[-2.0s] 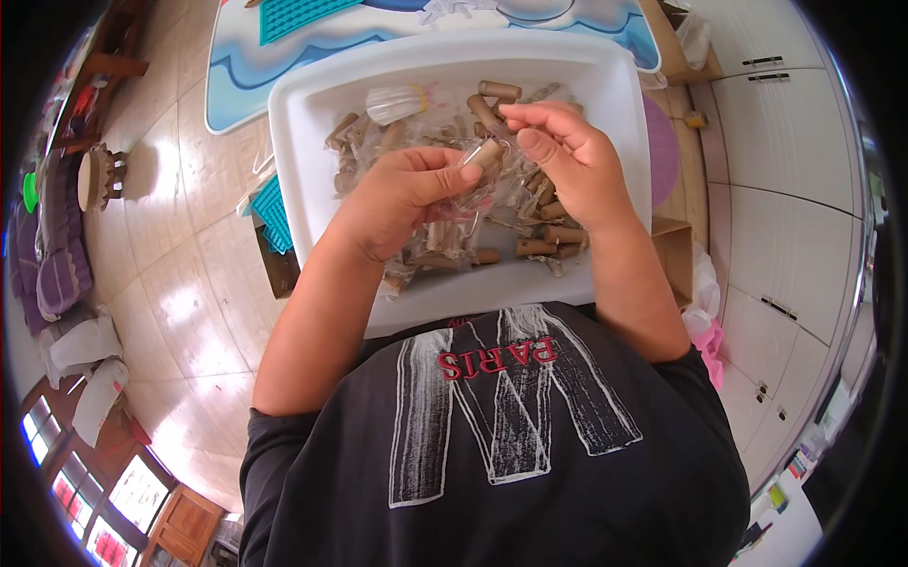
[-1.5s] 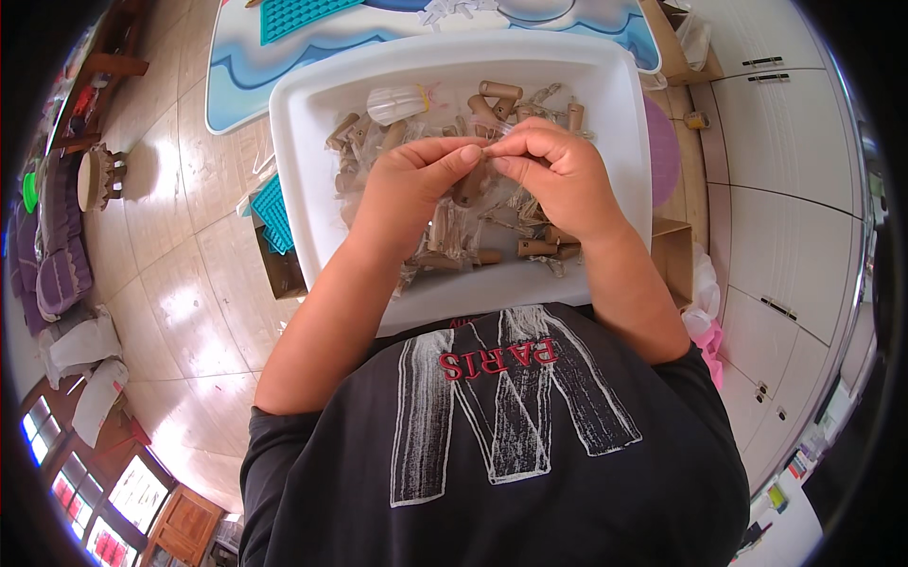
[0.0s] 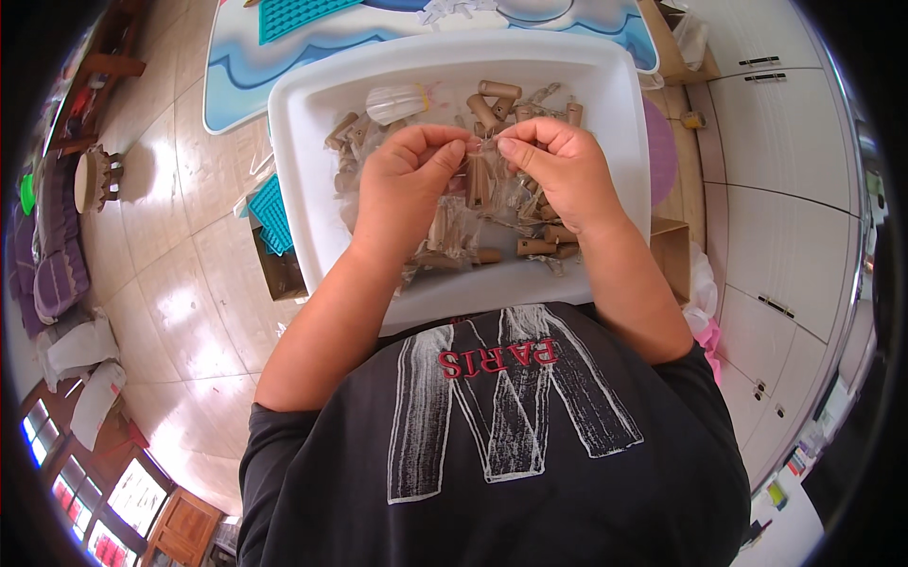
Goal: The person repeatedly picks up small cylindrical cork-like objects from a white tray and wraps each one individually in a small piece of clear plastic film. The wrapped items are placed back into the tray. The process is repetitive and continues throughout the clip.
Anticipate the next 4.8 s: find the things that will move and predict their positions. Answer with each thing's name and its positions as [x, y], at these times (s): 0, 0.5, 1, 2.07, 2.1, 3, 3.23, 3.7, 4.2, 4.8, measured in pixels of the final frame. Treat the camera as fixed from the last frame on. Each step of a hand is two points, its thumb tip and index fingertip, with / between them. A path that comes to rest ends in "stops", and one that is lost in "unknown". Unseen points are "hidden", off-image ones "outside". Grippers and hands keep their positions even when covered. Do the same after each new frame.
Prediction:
brown cork-like cylinder with cord: [484, 112] [484, 112] [484, 112] [484, 112] [484, 112] [499, 155] [504, 169] [510, 160] [506, 159] [526, 134]
left hand: [456, 140]/[468, 137] [450, 148]/[462, 149] [454, 146]/[450, 121] [467, 117]/[470, 105] [464, 117]/[468, 105] [492, 102]/[496, 98] [488, 107]/[492, 105] [492, 119]/[494, 128] [489, 112]/[499, 125] [518, 148]/[516, 134]
right hand: [506, 141]/[498, 140] [518, 131]/[504, 139] [496, 146]/[495, 152] [533, 116]/[530, 112] [530, 119]/[527, 113] [533, 118]/[526, 117] [536, 116]/[530, 115] [530, 121]/[526, 119] [525, 129]/[529, 121] [548, 110]/[542, 115]

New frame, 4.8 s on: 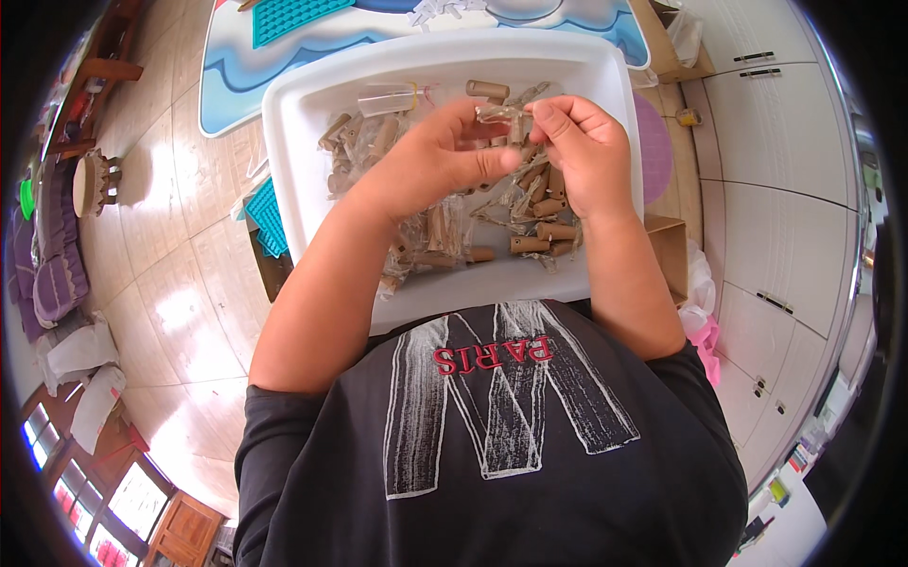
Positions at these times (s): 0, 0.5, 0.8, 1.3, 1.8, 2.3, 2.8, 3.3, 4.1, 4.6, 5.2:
brown cork-like cylinder with cord: [516, 132] [518, 138] [505, 141] [495, 128] [513, 106] [517, 103] [529, 89] [529, 89] [476, 179] [473, 153] [462, 171]
small clear plastic bag: hidden hidden hidden hidden hidden hidden [366, 126] [382, 151] [448, 215] [456, 187] [466, 177]
rubber-banded bundle of clear bags: [387, 99] [387, 99] [387, 99] [387, 99] [387, 99] [383, 97] [430, 119] stops
left hand: [508, 145]/[508, 131] [499, 135]/[499, 124] [489, 121]/[494, 122] [478, 105]/[487, 121] [380, 95]/[345, 104] [354, 91]/[352, 91] [357, 115]/[353, 113] [391, 110]/[380, 119] [477, 175]/[467, 170] [475, 154]/[471, 146] [469, 141]/[468, 141]
right hand: [538, 107]/[532, 113] [528, 113]/[527, 117] [543, 104]/[535, 102] [515, 127]/[509, 110] [533, 113]/[526, 99] [538, 109]/[532, 87] [547, 103]/[545, 78] [546, 106]/[544, 78] [496, 174]/[480, 157] [499, 147]/[501, 140] [497, 144]/[487, 135]

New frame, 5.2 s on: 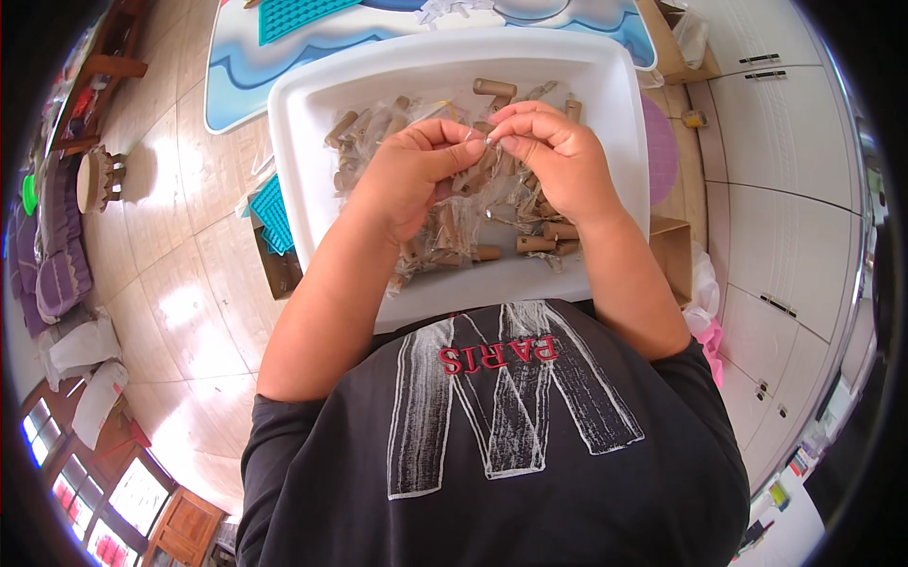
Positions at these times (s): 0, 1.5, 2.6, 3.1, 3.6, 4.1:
brown cork-like cylinder with cord: [468, 170] [491, 175] [475, 169] [477, 170] hidden hidden
small clear plastic bag: [472, 176] [494, 167] [484, 162] [481, 166] hidden hidden
left hand: [475, 141]/[474, 140] [476, 139]/[485, 137] [446, 143]/[464, 147] [454, 131]/[449, 103] [481, 124]/[496, 106] [515, 136]/[522, 122]
right hand: [503, 143]/[493, 135] [590, 87]/[576, 90] [519, 113]/[502, 133] [500, 129]/[502, 138] [620, 83]/[592, 87] [616, 79]/[592, 86]

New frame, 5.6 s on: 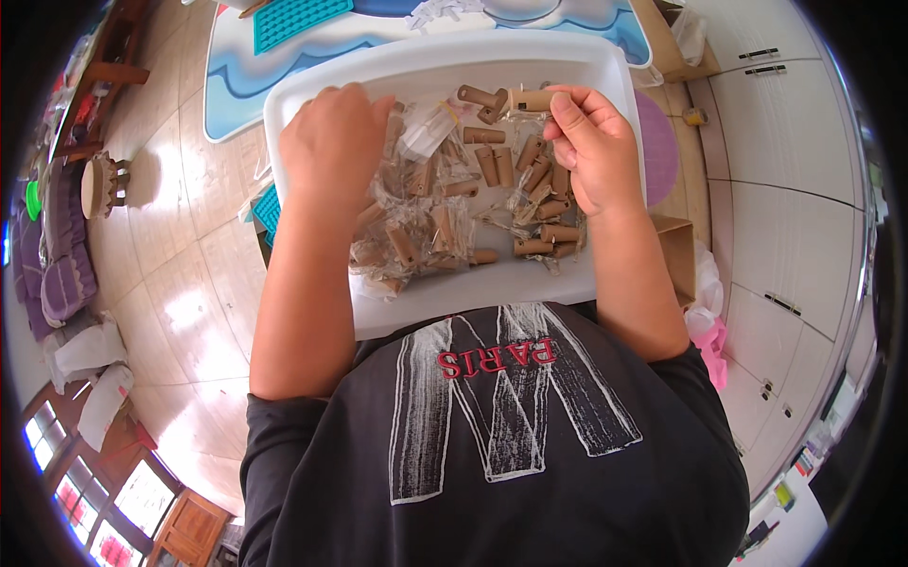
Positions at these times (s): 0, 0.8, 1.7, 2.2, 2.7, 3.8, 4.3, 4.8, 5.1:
brown cork-like cylinder with cord: [533, 101] [523, 102] [490, 135] [482, 149] [456, 172] [458, 174] [483, 188] [478, 182] [473, 175]
small clear plastic bag: hidden [382, 145] [452, 180] [460, 183] [460, 177] [462, 169] [482, 188] [481, 177] [477, 171]
left hand: [395, 102]/[361, 111] [375, 131]/[368, 129] [471, 160]/[463, 146] [478, 167]/[468, 135] [466, 148]/[461, 122] [457, 141]/[462, 129] [478, 152]/[485, 141] [466, 145]/[474, 141] [451, 137]/[454, 136]
right hand: [555, 96]/[547, 95] [545, 101]/[537, 93] [510, 130]/[502, 121] [492, 147]/[493, 141] [488, 162]/[479, 151] [518, 121]/[521, 127] [484, 140]/[490, 131] [585, 82]/[571, 90] [508, 124]/[502, 132]

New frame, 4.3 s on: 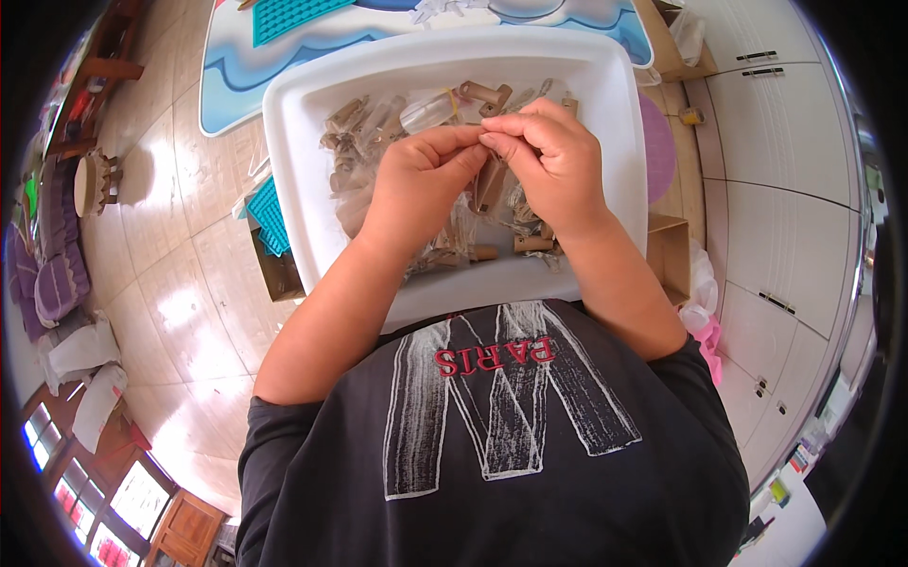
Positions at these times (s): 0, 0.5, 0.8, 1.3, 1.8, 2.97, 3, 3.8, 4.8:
brown cork-like cylinder with cord: [488, 184] [483, 178] [478, 171] [475, 173] [446, 163] hidden hidden hidden hidden
small clear plastic bag: [487, 184] [485, 172] [482, 167] [485, 170] [453, 158] hidden hidden hidden hidden
brown cork-like cylinder with cord: [488, 131] [488, 131] [488, 131] [488, 131] [488, 131] [477, 119] [475, 116] [458, 95] [505, 100]
left hand: [483, 148]/[490, 137] [471, 141]/[479, 137] [457, 132]/[459, 131] [444, 136]/[455, 136] [415, 128]/[417, 109] [454, 113]/[451, 109] [449, 109]/[447, 111] [427, 88]/[440, 96] [423, 90]/[412, 100]
right hand: [490, 136]/[496, 127] [591, 81]/[577, 88] [514, 120]/[507, 128] [514, 128]/[505, 132] [526, 105]/[514, 120] [547, 99]/[532, 94] [541, 103]/[526, 97] [518, 127]/[516, 132] [526, 118]/[522, 95]

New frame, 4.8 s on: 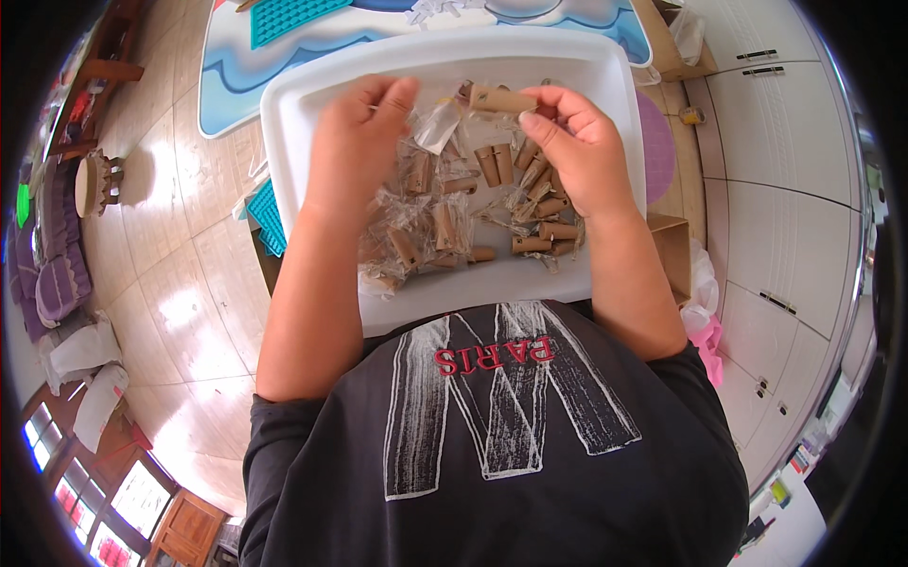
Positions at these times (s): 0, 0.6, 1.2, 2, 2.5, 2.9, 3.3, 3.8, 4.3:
brown cork-like cylinder with cord: [502, 101] [515, 87] [512, 90] [512, 91] [485, 125] [500, 109] [472, 150] [469, 146] [452, 161]
small clear plastic bag: hidden hidden [398, 131] [410, 129] [447, 172] [446, 155] [439, 191] [455, 176] [458, 161]
left hand: [420, 91]/[409, 102] [400, 129]/[401, 117] [387, 126]/[378, 133] [396, 117]/[391, 125] [437, 156]/[435, 151] [430, 156]/[426, 154] [450, 169]/[444, 156] [472, 163]/[468, 146] [466, 137]/[466, 126]
right hand: [523, 119]/[519, 95] [535, 104]/[531, 86] [528, 110]/[530, 84] [528, 116]/[530, 85] [513, 135]/[505, 111] [526, 126]/[520, 98] [505, 157]/[489, 133] [489, 149]/[497, 139] [489, 138]/[489, 124]

